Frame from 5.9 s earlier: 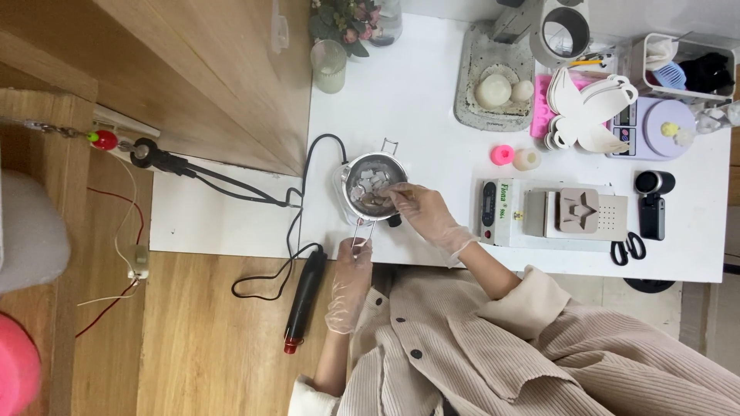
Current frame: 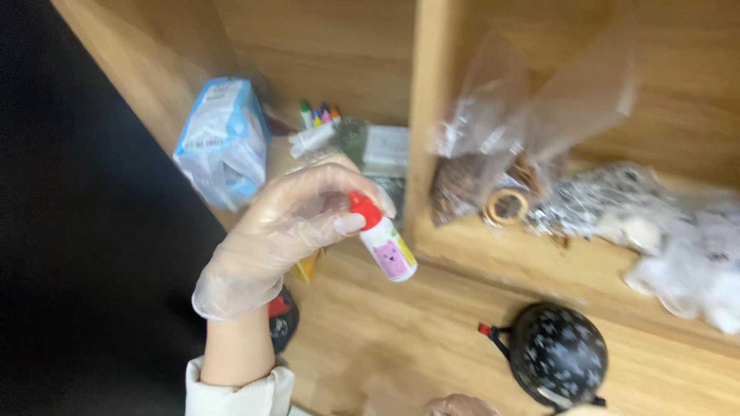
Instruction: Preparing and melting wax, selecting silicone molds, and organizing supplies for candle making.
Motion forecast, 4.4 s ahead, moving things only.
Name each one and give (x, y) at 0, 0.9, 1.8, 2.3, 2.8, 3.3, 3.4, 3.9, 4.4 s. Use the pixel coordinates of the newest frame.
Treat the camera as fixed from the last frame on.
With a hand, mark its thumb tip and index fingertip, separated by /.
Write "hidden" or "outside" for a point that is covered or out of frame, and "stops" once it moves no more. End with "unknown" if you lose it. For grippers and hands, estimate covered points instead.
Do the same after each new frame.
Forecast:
small white bottle with red cap: (384, 239) hidden hidden hidden hidden outside outside outside outside
right hand: (436, 415)/(430, 411) outside unknown

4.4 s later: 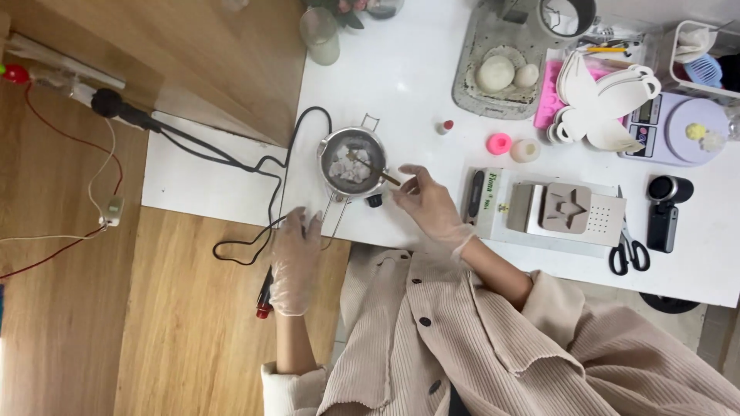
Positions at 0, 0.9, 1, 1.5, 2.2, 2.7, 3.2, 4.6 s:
small gold stirring spoon: (376, 171) (362, 165) (358, 170) (351, 170) (357, 181) (355, 181) (359, 145) (359, 145)
ribbed greenish glass jar: (320, 37) (320, 37) (320, 37) (320, 37) (320, 37) (320, 37) (320, 37) (425, 168)
left hand: (318, 213)/(304, 206) (346, 229)/(350, 233) (345, 229)/(348, 236) (338, 232)/(336, 242) (331, 234)/(328, 229) (331, 234)/(328, 229) (326, 231)/(321, 227) (321, 237)/(296, 222)
right hand: (393, 194)/(405, 171) (372, 172)/(365, 167) (368, 180)/(362, 172) (355, 180)/(355, 169) (366, 176)/(359, 182) (366, 179)/(362, 178) (363, 110)/(377, 82) (415, 190)/(437, 142)

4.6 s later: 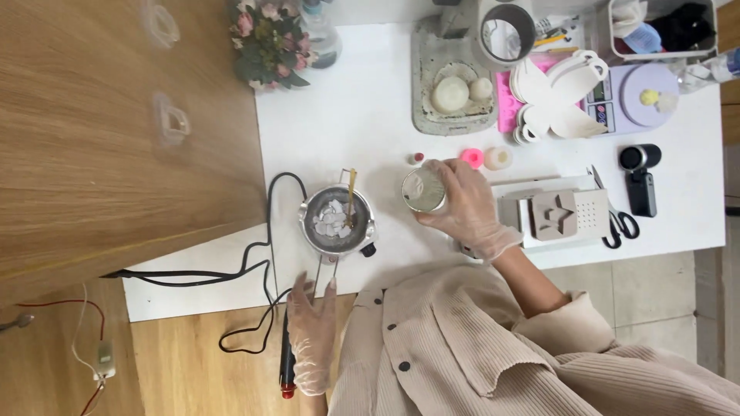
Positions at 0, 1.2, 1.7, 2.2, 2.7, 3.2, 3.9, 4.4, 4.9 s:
ribbed greenish glass jar: (423, 191) (404, 200) stops
candle wick with metal tab: (419, 187) hidden hidden hidden (417, 195) (493, 180) (633, 64) hidden hidden
left hand: (335, 282)/(305, 271) (321, 279)/(302, 266) (320, 283)/(305, 270) (321, 282)/(308, 268) (379, 283)/(365, 261) (409, 276)/(403, 254) (478, 245)/(465, 226) (462, 284)/(447, 272) (447, 317)/(428, 303)
right hand: (418, 214)/(429, 163) (421, 207)/(422, 203) (412, 201)/(415, 202) (416, 198)/(420, 198) (426, 192)/(433, 186) (517, 183)/(515, 189) (638, 55)/(634, 62) (604, 8)/(600, 17) (596, 2)/outside

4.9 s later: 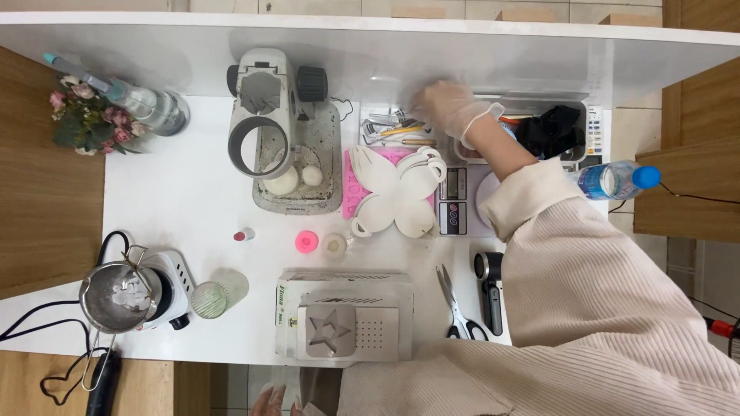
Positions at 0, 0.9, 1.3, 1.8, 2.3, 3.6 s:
yellow-handled craft tool: (399, 131) (399, 131) (400, 123) (417, 105) (386, 112) (376, 119)
right hand: (420, 117)/(416, 111) (400, 116)/(398, 116) (424, 117)/(426, 115) (442, 106)/(445, 103) (413, 103)/(413, 102) (405, 124)/(401, 121)

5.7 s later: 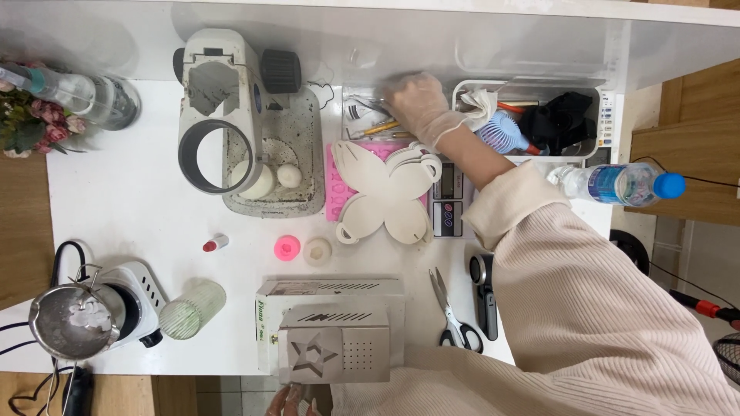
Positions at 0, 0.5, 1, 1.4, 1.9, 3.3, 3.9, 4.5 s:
right hand: (389, 103)/(392, 99) (410, 107)/(421, 102) (407, 95)/(406, 94) (406, 98)/(413, 95) (404, 130)/(403, 125) (394, 95)/(396, 83) (449, 108)/(450, 100) (464, 269)/(469, 263)

